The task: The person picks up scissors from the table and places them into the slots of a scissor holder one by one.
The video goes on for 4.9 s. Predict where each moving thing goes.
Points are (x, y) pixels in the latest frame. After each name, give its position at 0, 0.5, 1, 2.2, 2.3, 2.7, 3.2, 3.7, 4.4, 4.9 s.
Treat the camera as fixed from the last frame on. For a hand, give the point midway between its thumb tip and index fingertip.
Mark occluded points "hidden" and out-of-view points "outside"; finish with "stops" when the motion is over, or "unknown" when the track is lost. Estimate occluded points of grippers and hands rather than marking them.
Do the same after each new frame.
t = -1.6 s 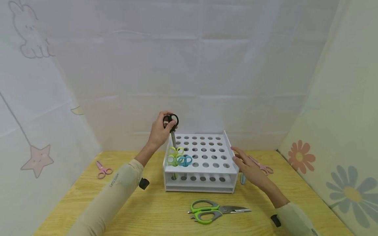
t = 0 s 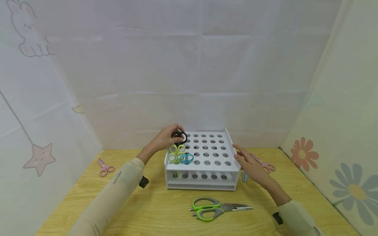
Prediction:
small pink scissors: (105, 168) (105, 168) (105, 168) hidden hidden hidden (116, 167) (117, 169) (118, 169) (121, 171)
left hand: (187, 136) (185, 134) (168, 127) (125, 155) (123, 159) (119, 171) (121, 167) (123, 169) (127, 170) (130, 173)

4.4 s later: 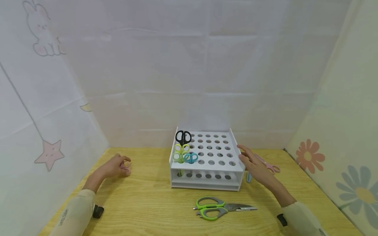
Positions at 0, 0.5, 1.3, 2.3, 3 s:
small pink scissors: (126, 167) (128, 168) (128, 171) (144, 169) (179, 161)
left hand: (134, 167) (136, 170) (140, 167) (157, 164) (188, 153)

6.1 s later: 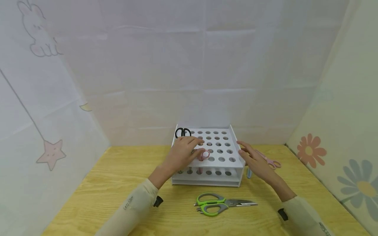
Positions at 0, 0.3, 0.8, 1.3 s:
left hand: (207, 147) (184, 129) (177, 134) (179, 135)

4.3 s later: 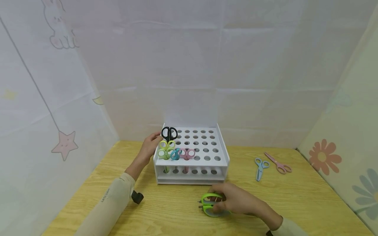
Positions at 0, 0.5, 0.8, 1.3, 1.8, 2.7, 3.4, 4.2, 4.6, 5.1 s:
large green and gray scissors: (221, 206) (225, 198) (225, 187) (224, 171) (225, 144) (213, 144) (211, 146) (209, 149) stops
right hand: (214, 207) (215, 193) (222, 179) (231, 169) (237, 141) (221, 135) (217, 136) (215, 140) (217, 138) (236, 132)

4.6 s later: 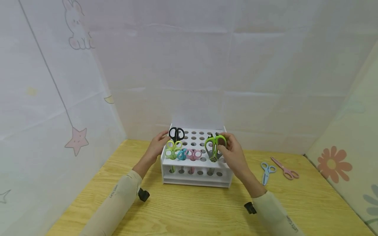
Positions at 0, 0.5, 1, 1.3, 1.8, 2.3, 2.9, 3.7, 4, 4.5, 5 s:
pink scissors with long blades: (286, 170) (286, 170) (286, 170) (284, 169) (282, 169) (280, 168) (281, 169) (284, 166) (285, 161) (281, 155) (269, 144)
right hand: (223, 140) (243, 135) (261, 138) (268, 142) (277, 153) (294, 173) (295, 179) (297, 165) (298, 158) (294, 150) (286, 135)

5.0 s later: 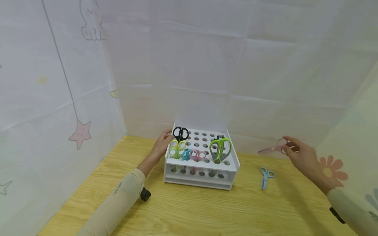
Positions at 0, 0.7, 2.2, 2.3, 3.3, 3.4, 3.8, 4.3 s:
pink scissors with long blades: (275, 149) (250, 138) (226, 149) (226, 149) (226, 150) stops
right hand: (288, 141) (262, 129) (232, 145) (232, 146) (231, 150) (231, 150) (233, 147) (249, 146)

